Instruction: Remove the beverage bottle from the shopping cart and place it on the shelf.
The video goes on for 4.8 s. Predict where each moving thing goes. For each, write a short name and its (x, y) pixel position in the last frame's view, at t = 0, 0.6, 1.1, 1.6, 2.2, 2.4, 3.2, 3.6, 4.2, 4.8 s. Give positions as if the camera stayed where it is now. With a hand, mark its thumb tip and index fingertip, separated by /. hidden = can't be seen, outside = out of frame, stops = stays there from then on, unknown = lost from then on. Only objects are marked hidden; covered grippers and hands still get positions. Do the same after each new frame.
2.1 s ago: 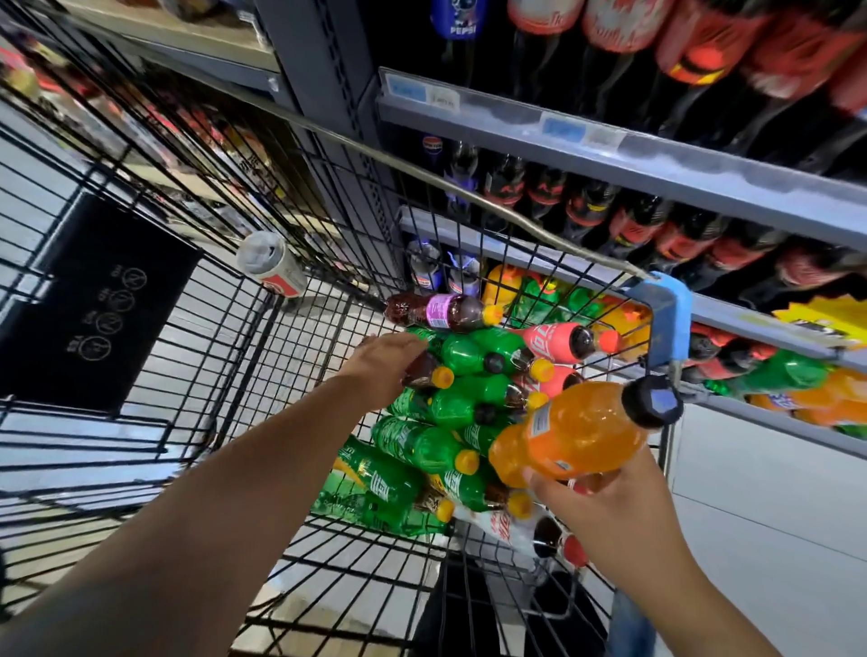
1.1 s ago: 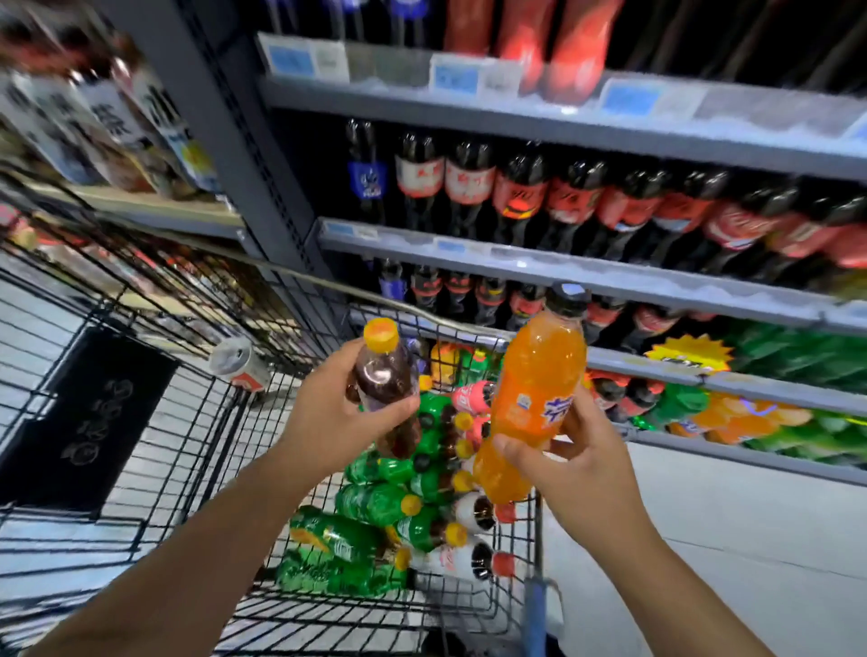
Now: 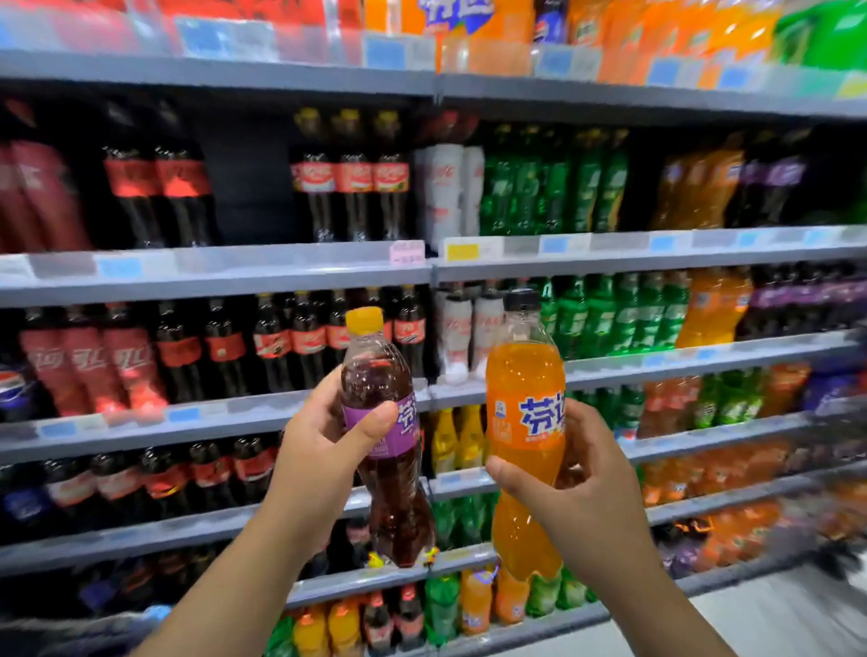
orange Fanta bottle with black cap: (526, 433) (670, 297) (726, 241) (850, 203) (814, 163) (796, 170) (748, 188) (744, 189) (757, 185) (757, 185)
grape Fanta bottle with yellow cap: (385, 433) (557, 292) (625, 234) (764, 200) (778, 191) (776, 192) (802, 199) (814, 194) (812, 195) (832, 197)
left hand: (409, 409)/(392, 362) (570, 268)/(557, 242) (633, 224)/(608, 203) (769, 204)/(742, 173) (777, 187)/(753, 161) (774, 193)/(757, 164) (790, 199)/(782, 171) (813, 193)/(780, 168) (816, 189)/(776, 168) (844, 183)/(807, 168)
right hand: (505, 464)/(540, 398) (641, 307)/(682, 272) (689, 257)/(732, 233) (819, 216)/(847, 199) (795, 170)/(822, 152) (777, 181)/(804, 161) (738, 204)/(748, 199) (745, 213)/(747, 204) (752, 214)/(747, 204) (819, 222)/(824, 182)

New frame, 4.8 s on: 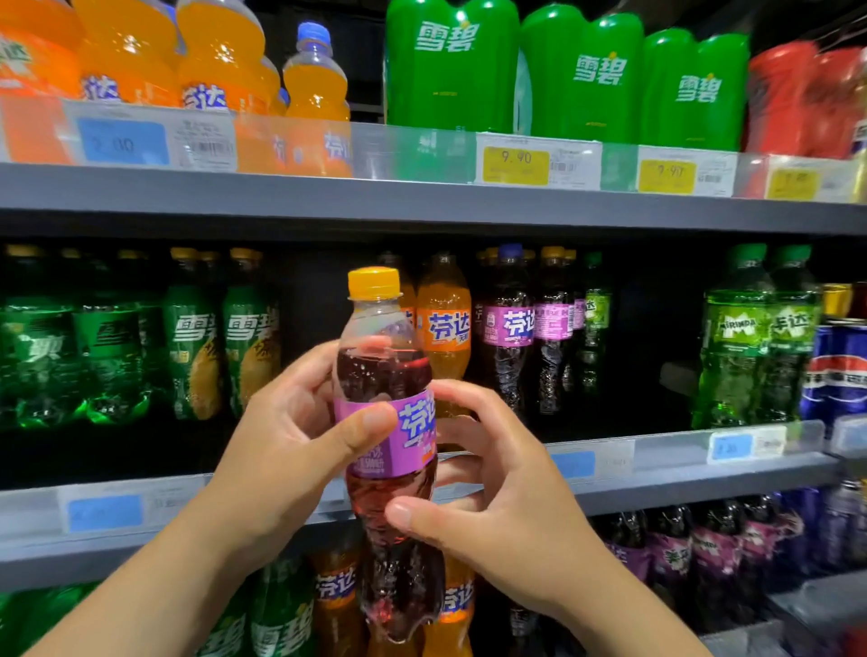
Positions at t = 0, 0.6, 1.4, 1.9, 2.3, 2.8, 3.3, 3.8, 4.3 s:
grape Fanta bottle with yellow cap: (389, 447) (587, 363) (598, 345) (562, 341) (558, 340) (558, 342) (565, 339) stops
left hand: (399, 409)/(398, 341) (480, 386)/(471, 345) (435, 399)/(433, 356) (442, 418)/(438, 362) (428, 409)/(421, 348) (426, 410)/(420, 349) (428, 406)/(418, 349) (425, 405)/(418, 350) (409, 402)/(404, 356)
right hand: (394, 511)/(422, 384) (560, 398)/(609, 324) (565, 368)/(614, 321) (539, 369)/(586, 333) (541, 388)/(577, 344) (545, 395)/(579, 339) (520, 398)/(530, 356) (458, 428)/(477, 362) (459, 426)/(468, 376)

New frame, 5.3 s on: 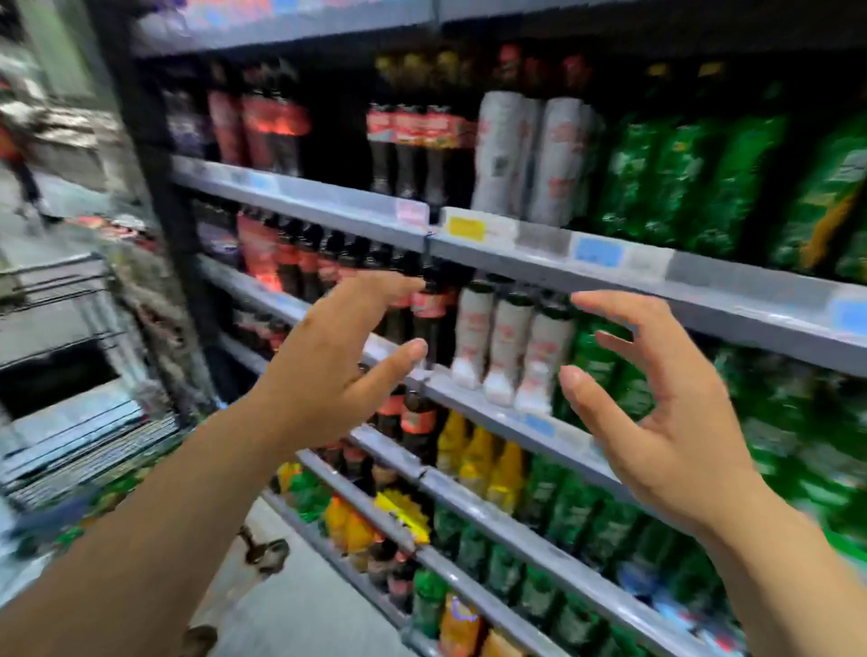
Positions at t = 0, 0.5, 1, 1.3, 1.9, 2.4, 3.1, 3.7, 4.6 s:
grape Fanta bottle with yellow cap: hidden hidden (184, 433) (184, 433) (184, 433) (181, 428) (156, 397) (134, 408) (147, 427)
left hand: (417, 337)/(419, 282) (73, 335)/(77, 303) outside outside (120, 386)/(130, 377) (191, 438)/(206, 430) (152, 382)/(159, 376) (126, 363)/(140, 366) (163, 452)/(183, 438)
right hand: (575, 364)/(571, 306) (231, 332)/(231, 296) (118, 317)/(121, 298) (80, 342)/(88, 320) (116, 383)/(141, 369) (154, 398)/(172, 390) (143, 419)/(170, 403) (98, 421)/(127, 395) (113, 437)/(139, 416)

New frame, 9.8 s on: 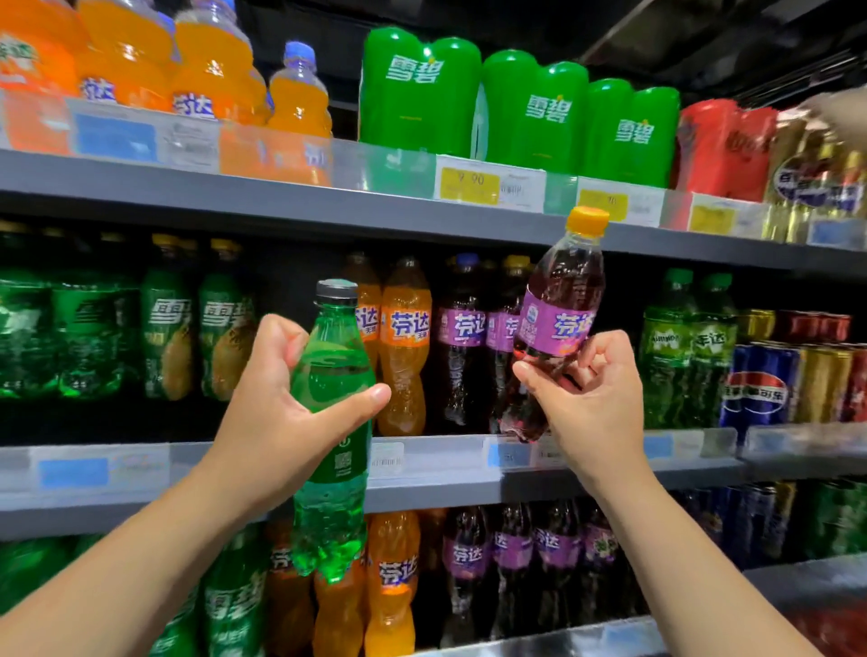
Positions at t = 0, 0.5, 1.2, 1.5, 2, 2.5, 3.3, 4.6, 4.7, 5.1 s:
grape Fanta bottle with yellow cap: (508, 336) (508, 336) (508, 336) (508, 336) (508, 336) (515, 342) (540, 344) (553, 338) stops
grape Fanta bottle with yellow cap: (554, 325) (491, 341) (478, 345) (476, 344) (479, 343) (479, 343) (479, 343) (481, 343) (491, 344) (511, 343)
green Sprite bottle with black cap: (332, 429) (342, 426) (319, 456) (305, 455) (317, 456) (369, 449) (377, 441) (377, 445) (374, 442) (370, 444)
left hand: (386, 395)/(311, 363) (397, 394)/(320, 361) (370, 422)/(298, 388) (355, 424)/(285, 388) (369, 425)/(295, 389) (416, 423)/(348, 386) (423, 412)/(355, 378) (428, 412)/(357, 381) (418, 411)/(352, 376) (413, 419)/(353, 377)
right hand: (521, 367)/(582, 368) (457, 381)/(510, 377) (458, 383)/(503, 373) (459, 390)/(503, 377) (487, 386)/(511, 376) (497, 377)/(532, 360) (535, 379)/(563, 358) (467, 391)/(500, 359) (480, 389)/(509, 355) (510, 380)/(535, 344)

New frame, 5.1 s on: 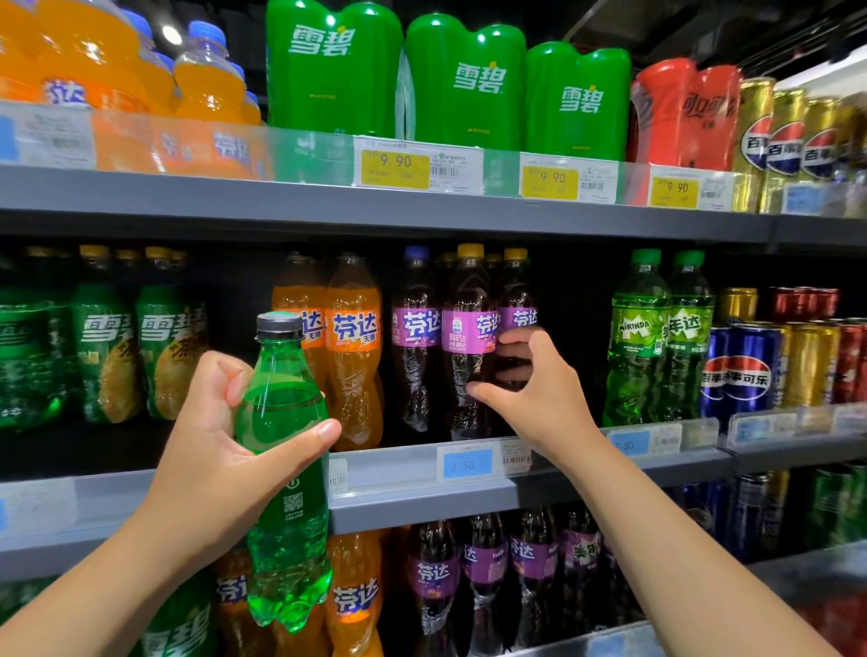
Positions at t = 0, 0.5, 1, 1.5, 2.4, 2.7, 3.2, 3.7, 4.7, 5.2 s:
green Sprite bottle with black cap: (283, 469) (283, 470) (249, 470) (106, 522) outside outside outside outside outside outside
left hand: (331, 437)/(268, 391) (329, 437)/(263, 396) (294, 421)/(230, 386) (136, 430)/(116, 389) outside outside outside outside outside outside
right hand: (467, 381)/(494, 341) (453, 393)/(492, 378) (362, 451)/(380, 457) (79, 613)/(197, 548) outside outside outside outside outside outside

